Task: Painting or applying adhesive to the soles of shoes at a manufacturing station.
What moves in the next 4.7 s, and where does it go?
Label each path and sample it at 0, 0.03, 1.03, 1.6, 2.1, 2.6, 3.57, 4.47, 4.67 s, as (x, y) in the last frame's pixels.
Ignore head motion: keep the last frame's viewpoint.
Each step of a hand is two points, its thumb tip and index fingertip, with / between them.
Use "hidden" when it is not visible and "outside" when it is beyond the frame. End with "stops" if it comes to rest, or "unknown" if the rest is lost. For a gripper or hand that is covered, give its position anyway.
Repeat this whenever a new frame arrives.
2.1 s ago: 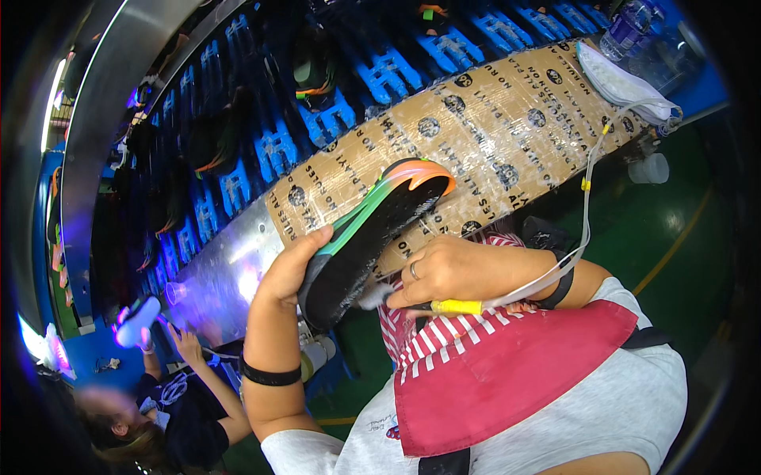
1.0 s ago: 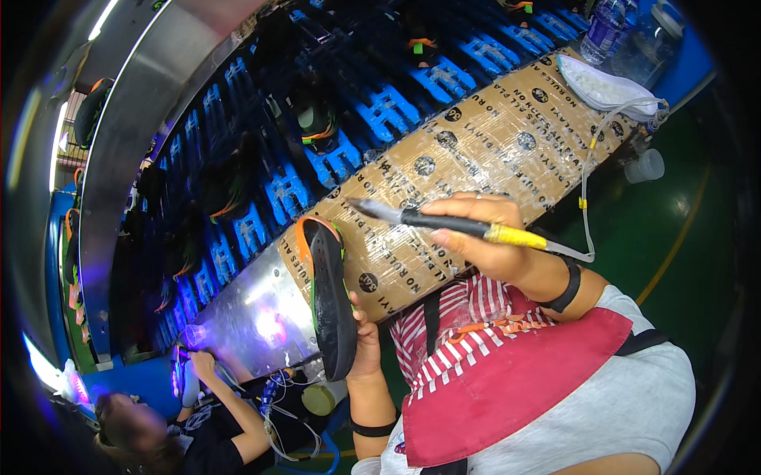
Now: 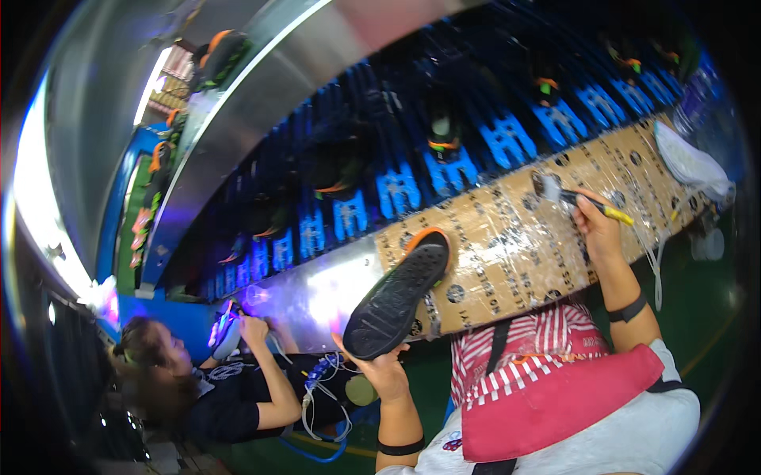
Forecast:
black shoe sole with orange and green trim: (398, 294) (396, 290) (401, 273) (396, 280) (316, 304) (179, 315) (130, 257) hidden hidden
left hand: (367, 356)/(340, 332) (375, 349)/(336, 330) (406, 308)/(343, 292) (389, 310)/(332, 291) (299, 342)/(255, 328) (166, 387)/(159, 373) (124, 258)/(127, 269) (139, 228)/(132, 230) (129, 229)/(130, 233)
right hand: (579, 200)/(573, 191) (580, 198)/(573, 189) (579, 195)/(572, 187) (582, 197)/(574, 189) (581, 198)/(573, 190) (580, 196)/(574, 189) (593, 193)/(590, 190) (592, 192)/(586, 186) (590, 192)/(584, 187)

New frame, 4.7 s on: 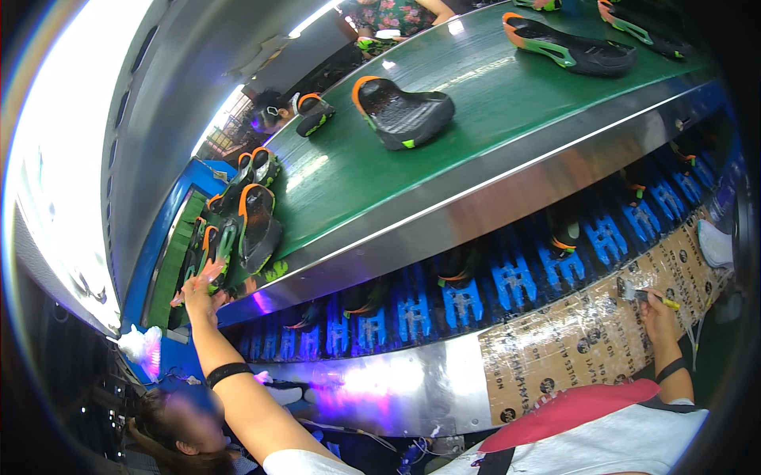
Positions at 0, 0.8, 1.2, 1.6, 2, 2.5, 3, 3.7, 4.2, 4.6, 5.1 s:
glue brush with yellow-taped handle and tube: (648, 296) (639, 298) (645, 311) (649, 317) (631, 343) (588, 394) (600, 386) (594, 396) (585, 411) stops
black shoe sole with orange and green trim: (219, 254) (507, 352) (512, 359) (528, 358) (548, 352) (555, 354) (546, 353) (525, 348) (509, 351) (506, 354) (502, 349)
left hand: (203, 273)/(203, 277) (488, 413)/(482, 417) (490, 388)/(507, 377) (512, 376)/(539, 360) (534, 366)/(563, 350) (548, 374)/(574, 356) (536, 376)/(563, 358) (519, 379)/(547, 348) (503, 374)/(528, 345) (492, 387)/(529, 351) (495, 389)/(524, 349)
right hand: (650, 294)/(646, 289) (647, 294)/(639, 291) (647, 310)/(640, 304) (648, 319)/(640, 313) (621, 357)/(615, 344) (582, 396)/(583, 384) (589, 398)/(590, 386) (582, 406)/(582, 392) (575, 420)/(571, 410) (576, 428)/(566, 420) (574, 427)/(565, 420)

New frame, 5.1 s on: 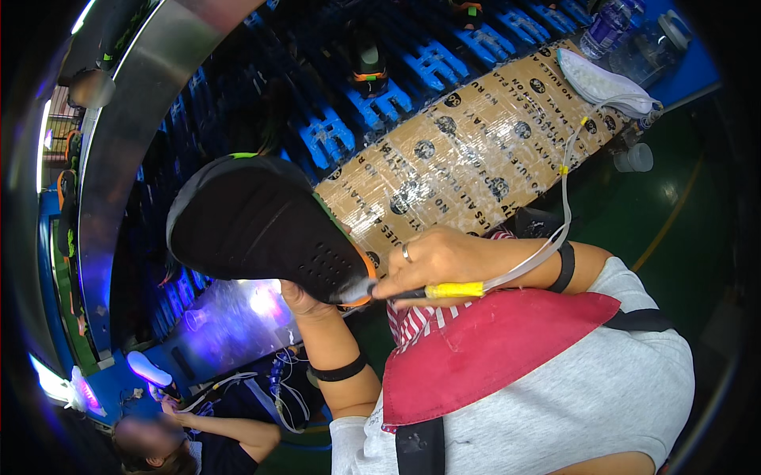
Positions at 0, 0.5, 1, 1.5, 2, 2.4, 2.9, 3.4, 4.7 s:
glue brush with yellow-taped handle and tube: (413, 292) (420, 296) (422, 291) (415, 265) (427, 225) (416, 238) (348, 223) (337, 247) (375, 299)
black shoe sole with orange and green trim: (269, 230) (367, 211) (382, 222) (308, 199) (325, 259) (347, 250) hidden hidden (286, 230)
left hand: (276, 280)/(312, 220) (326, 244)/(341, 218) (345, 231)/(358, 218) (292, 229)/(299, 204) (294, 290)/(318, 252) (323, 287)/(346, 246) unknown
right hand: (407, 310)/(383, 305) (421, 287)/(391, 293) (425, 293)/(397, 300) (412, 284)/(390, 273) (421, 246)/(404, 224) (399, 257)/(384, 239) (336, 224)/(336, 205) (332, 252)/(324, 233) (362, 307)/(346, 298)

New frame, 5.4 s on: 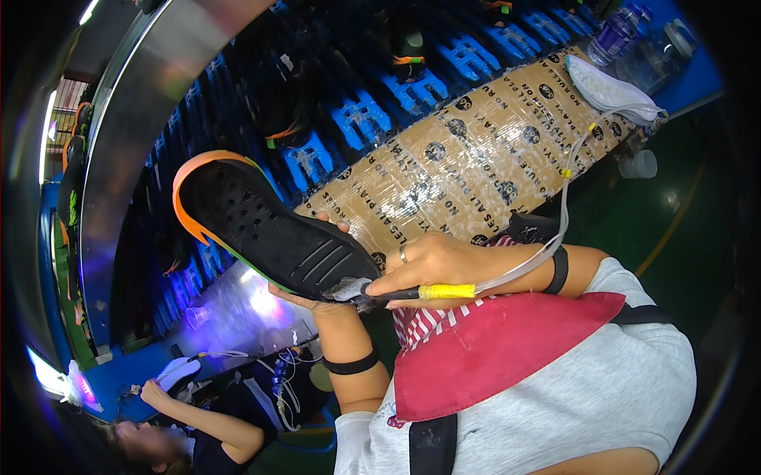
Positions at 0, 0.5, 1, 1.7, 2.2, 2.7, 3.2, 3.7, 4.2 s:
glue brush with yellow-taped handle and tube: (404, 292) (418, 317) (410, 300) (421, 300) (427, 302) (419, 278) (423, 209) (419, 219) (440, 175)
black shoe sole with orange and green trim: (276, 230) (289, 226) (351, 214) (374, 245) (363, 255) (374, 239) (376, 245) (353, 239) (321, 245)
left hand: (265, 288)/(289, 216) (262, 292)/(310, 216) (294, 257)/(332, 214) (330, 228)/(354, 232) (323, 243)/(341, 247) (330, 244)/(352, 235) (338, 255)/(365, 240) (303, 283)/(324, 253) (347, 294)/(281, 297)
right hand: (396, 307)/(375, 297) (415, 316)/(390, 319) (413, 299)/(379, 301) (425, 300)/(395, 307) (430, 294)/(404, 298) (414, 298)/(394, 282) (410, 226)/(402, 212) (412, 236)/(398, 216) (437, 184)/(427, 167)

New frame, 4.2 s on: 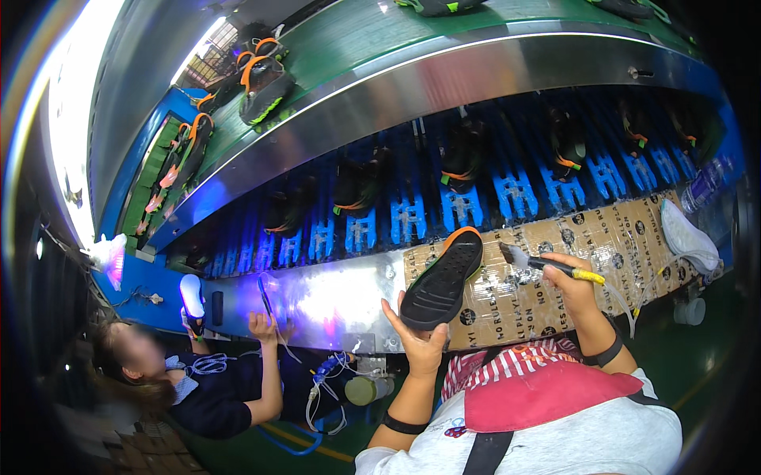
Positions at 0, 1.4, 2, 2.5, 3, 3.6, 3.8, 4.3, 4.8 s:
left hand: (445, 324)/(382, 303) (452, 326)/(405, 314) stops
right hand: (547, 270)/(543, 256) (558, 256)/(551, 252) (557, 250)/(550, 248) (557, 254)/(551, 249) (554, 259)/(549, 252) (552, 263)/(547, 254) (551, 262)/(547, 255) (549, 268)/(545, 259) (547, 269)/(543, 260)

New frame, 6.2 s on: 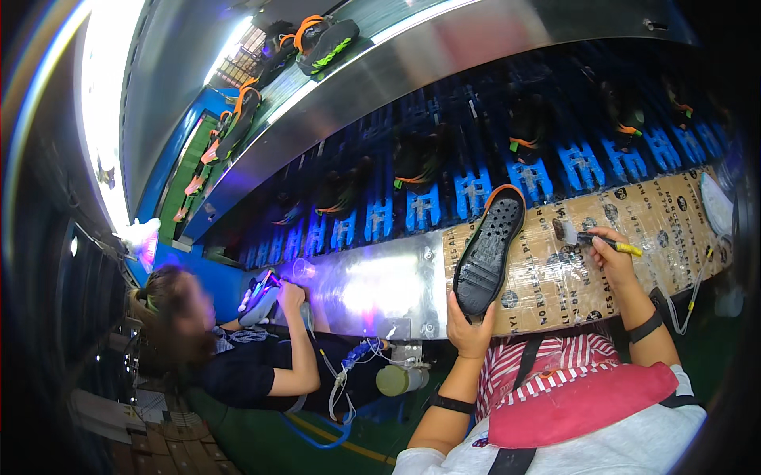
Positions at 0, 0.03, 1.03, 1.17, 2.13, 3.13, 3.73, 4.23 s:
left hand: (491, 304)/(448, 292) (491, 304)/(447, 292) (486, 305)/(445, 290) (479, 308)/(443, 292) (457, 311)/(435, 293) (430, 290)/(402, 280) (230, 181)/(204, 187) (222, 163)/(199, 155)

